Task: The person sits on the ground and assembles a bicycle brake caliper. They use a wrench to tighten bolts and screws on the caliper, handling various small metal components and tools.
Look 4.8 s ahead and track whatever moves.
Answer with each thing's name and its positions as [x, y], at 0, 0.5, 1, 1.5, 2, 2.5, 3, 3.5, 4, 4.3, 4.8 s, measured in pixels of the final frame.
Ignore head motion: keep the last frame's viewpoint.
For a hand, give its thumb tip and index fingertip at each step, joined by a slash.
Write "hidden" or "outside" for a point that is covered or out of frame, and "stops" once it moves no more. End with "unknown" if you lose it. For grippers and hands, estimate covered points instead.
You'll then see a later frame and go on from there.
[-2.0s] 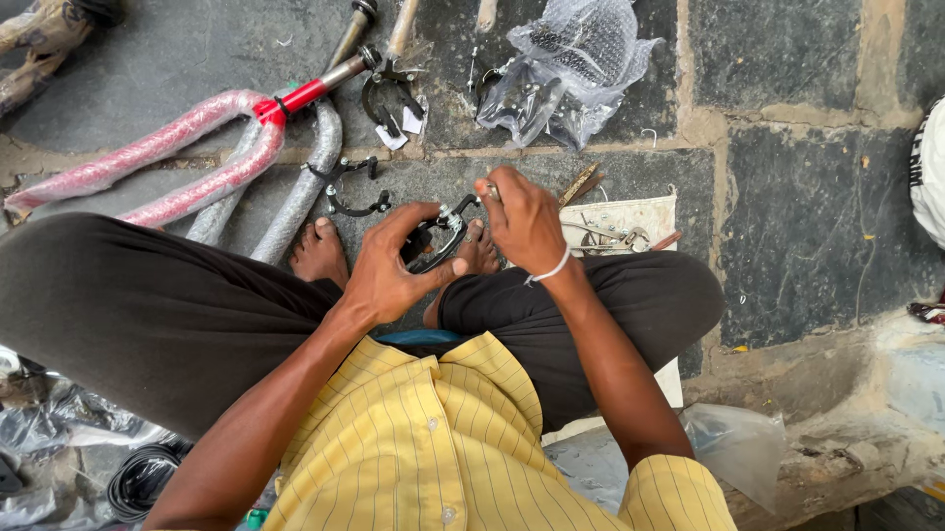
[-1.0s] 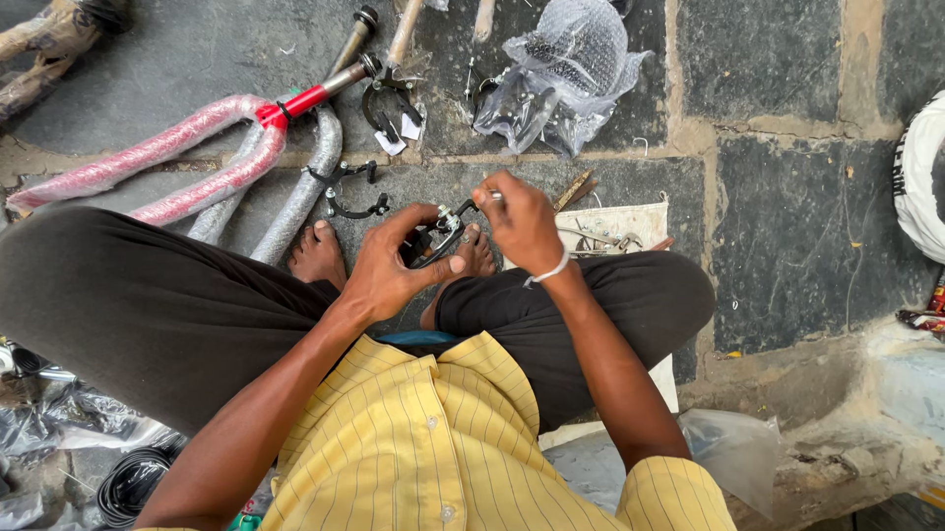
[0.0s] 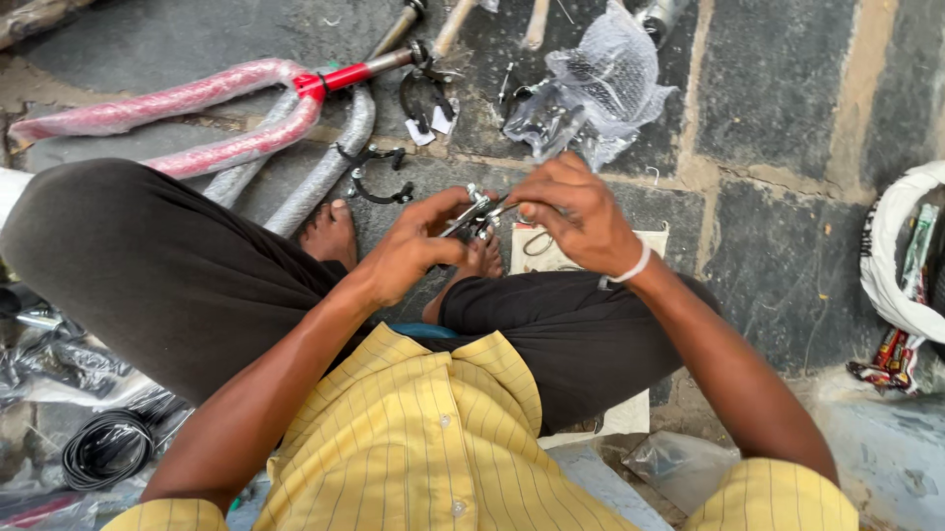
black brake caliper: [467, 217] [471, 216] [473, 220] [472, 225] [486, 231] [487, 214] [485, 206] [488, 209] [499, 213] [497, 222] [495, 214]
left hand: [465, 252]/[481, 223] [460, 259]/[495, 212] [461, 262]/[488, 236] [466, 251]/[484, 227] [474, 264]/[495, 222] [490, 249]/[505, 196] [487, 238]/[501, 191] [492, 249]/[504, 187] [486, 248]/[512, 199] [492, 263]/[512, 205] [481, 277]/[499, 189]
right hand: [518, 203]/[509, 190] [519, 204]/[509, 198] [520, 202]/[510, 204] [514, 214]/[509, 206] [552, 210]/[523, 208] [518, 218]/[508, 225] [514, 224]/[514, 225] [521, 225]/[492, 244] [523, 232]/[522, 219] [524, 240]/[512, 236] [541, 234]/[514, 244]

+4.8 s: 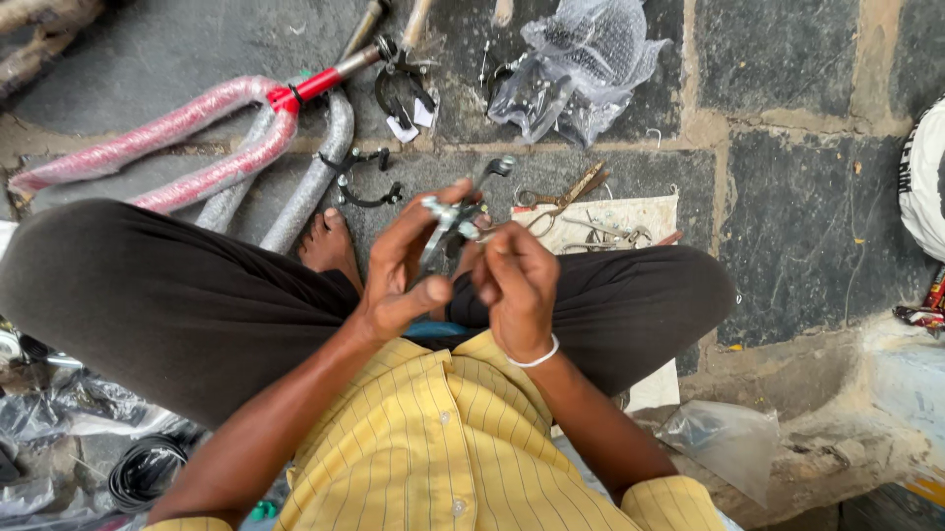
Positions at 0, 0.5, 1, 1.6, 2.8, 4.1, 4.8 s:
black brake caliper: [452, 218] [485, 268] [415, 235] [446, 236] [417, 301] [395, 343] [394, 346]
small steel wrench: hidden hidden [452, 218] [477, 274] hidden [421, 312] [411, 316]
left hand: [441, 288]/[456, 190] [419, 252]/[436, 203] [400, 205]/[435, 209] [456, 274]/[460, 251] [389, 239]/[433, 292] [373, 292]/[400, 317] [374, 295]/[402, 315]
right hand: [508, 230]/[485, 242] [523, 231]/[507, 225] [468, 238]/[461, 224] [491, 278]/[495, 277] [448, 287]/[436, 269] [406, 332]/[423, 307] [405, 327]/[413, 306]

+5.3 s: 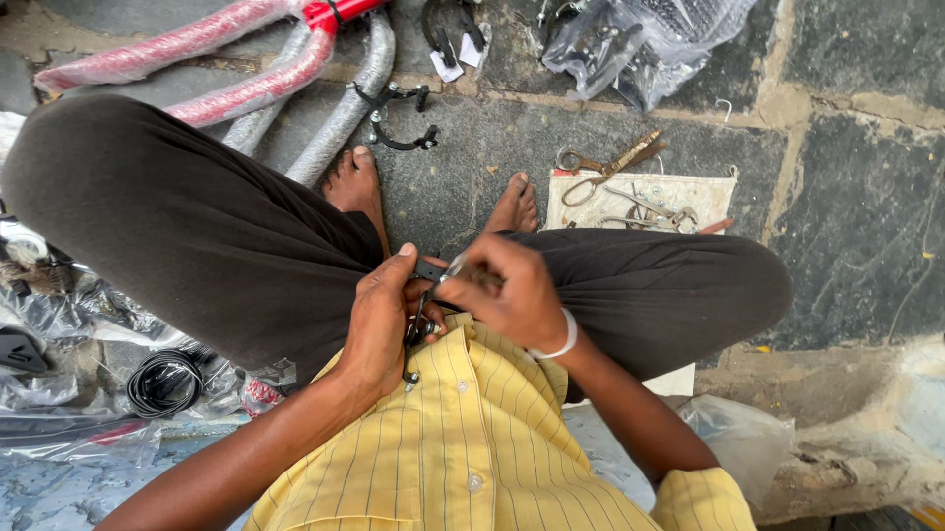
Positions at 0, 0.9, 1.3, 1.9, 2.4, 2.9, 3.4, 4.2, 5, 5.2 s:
black brake caliper: [422, 302] [430, 302] [431, 303] [433, 313] [439, 300] [429, 282] [433, 229] [431, 194] stops
small steel wrench: [455, 267] [472, 274] [474, 241] [456, 291] [487, 289] [458, 266] [466, 232] [469, 192] [456, 188] [518, 178]
left hand: [407, 247]/[436, 271] [411, 252]/[441, 273] [415, 256]/[446, 278] [422, 258]/[450, 284] [419, 253]/[453, 277] [410, 234]/[443, 258] [400, 182]/[444, 204] [398, 145]/[441, 168] stops
right hand: [451, 277]/[460, 263] [480, 287]/[477, 263] [471, 264]/[484, 236] [479, 302]/[477, 272] [500, 293]/[510, 289] [472, 268]/[486, 262] [484, 234]/[499, 229] [479, 200]/[479, 216] [470, 196]/[461, 216] [527, 187]/[515, 204]

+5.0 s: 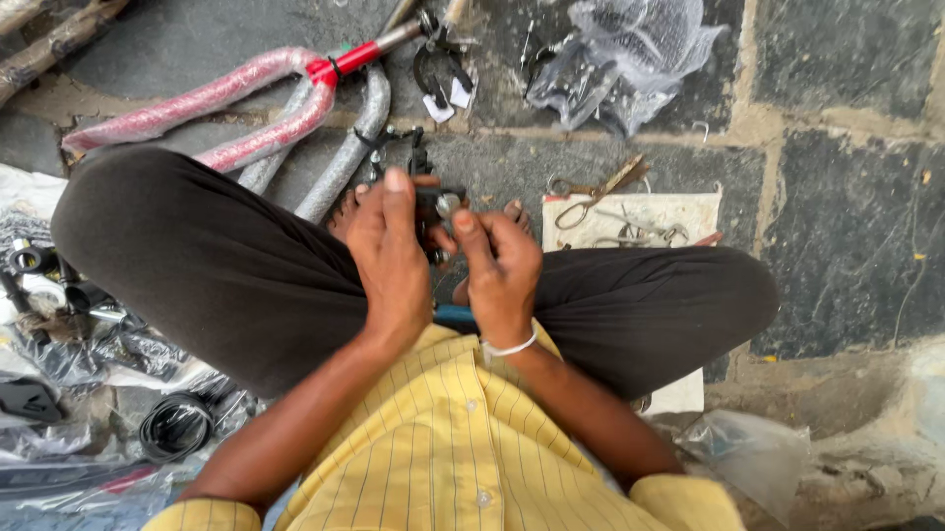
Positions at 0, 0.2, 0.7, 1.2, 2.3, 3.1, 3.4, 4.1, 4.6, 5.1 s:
black brake caliper: [428, 214] [432, 219] [428, 234] [420, 324] [427, 332] [418, 333] [422, 327] [424, 328] [423, 328] [418, 358]
small steel wrench: [452, 211] [508, 198] [493, 207] [451, 318] [440, 307] [421, 293] [434, 290] [439, 289] [446, 272] [448, 282]
left hand: [396, 173]/[439, 188] [392, 170]/[437, 190] [378, 212]/[387, 209] [420, 259]/[418, 313] [421, 272]/[451, 314] [382, 279]/[418, 291] [419, 310]/[431, 289] [389, 274]/[426, 291] [390, 281]/[435, 293] [395, 289]/[422, 312]
right hand: [465, 218]/[459, 237] [517, 205]/[508, 223] [480, 223]/[487, 221] [467, 328]/[465, 331] [473, 297]/[460, 285] [423, 310]/[426, 288] [434, 300]/[433, 282] [432, 304]/[435, 282] [478, 272]/[461, 268] [437, 318]/[437, 287]

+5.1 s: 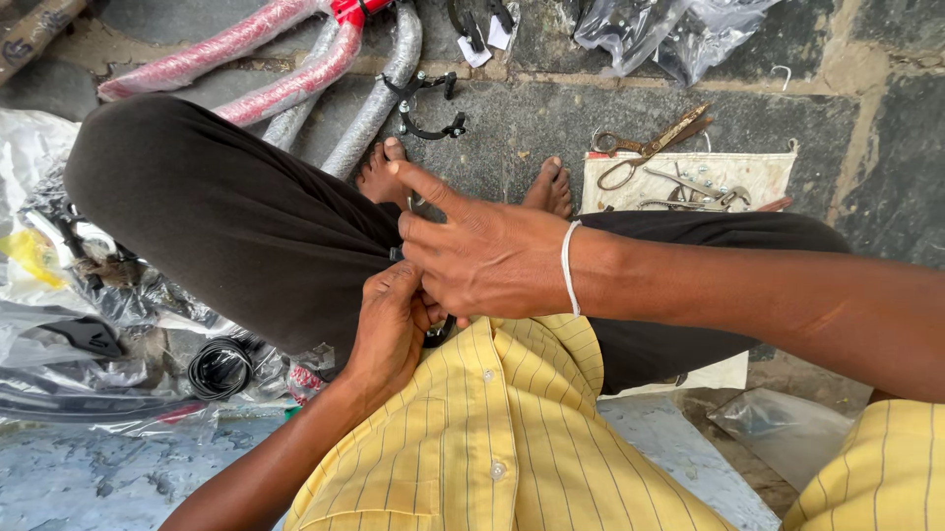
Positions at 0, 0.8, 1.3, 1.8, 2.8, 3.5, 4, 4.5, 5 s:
black brake caliper: [439, 327] [450, 305] [450, 312] [449, 313] [449, 315] [456, 314] [450, 308] [429, 84] hidden
small steel wrench: [471, 250] [474, 266] [466, 272] [467, 273] [472, 273] [478, 275] [480, 297] [837, 6] outside
left hand: [416, 256]/[444, 280] [415, 252]/[463, 264] [420, 251]/[465, 270] [420, 252]/[466, 270] [422, 259]/[465, 274] [433, 257]/[473, 280] [446, 259]/[479, 278] [509, 90]/[485, 79] [472, 25]/[438, 16]
right hand: [457, 288]/[459, 255] [511, 260]/[500, 255] [488, 259]/[479, 259] [505, 257]/[485, 259] [483, 277]/[497, 265] [486, 285]/[501, 264] [473, 303]/[493, 293] outside [854, 29]/[839, 9]

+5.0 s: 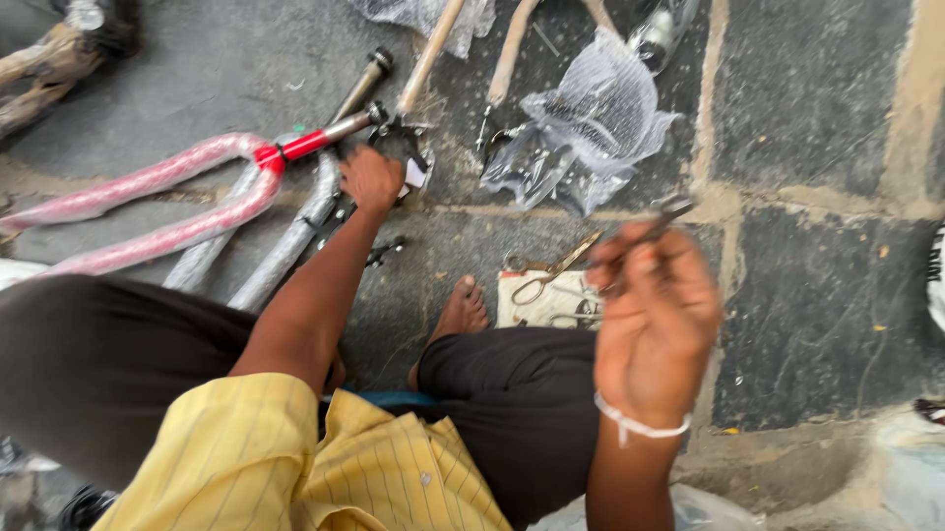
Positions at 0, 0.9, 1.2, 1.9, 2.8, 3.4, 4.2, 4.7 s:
small steel wrench: [653, 229] [436, 278] [435, 287] [431, 310] [458, 275] [421, 295] [448, 291] [476, 265]
black brake caliper: [399, 143] [289, 328] [254, 356] [288, 352] [383, 325] [349, 334] [357, 328] [388, 337]
left hand: [395, 158]/[364, 148] [324, 294]/[356, 219] [287, 283]/[343, 236] [322, 281]/[383, 263] [408, 287]/[421, 302] [358, 269]/[395, 279] [368, 278]/[397, 282] [387, 290]/[424, 290]
right hand: [651, 254]/[641, 235] [443, 294]/[434, 284] [436, 301]/[428, 293] [431, 302]/[419, 305] [467, 314]/[455, 307] [425, 304]/[426, 294] [433, 292]/[442, 286] [443, 279]/[455, 244]

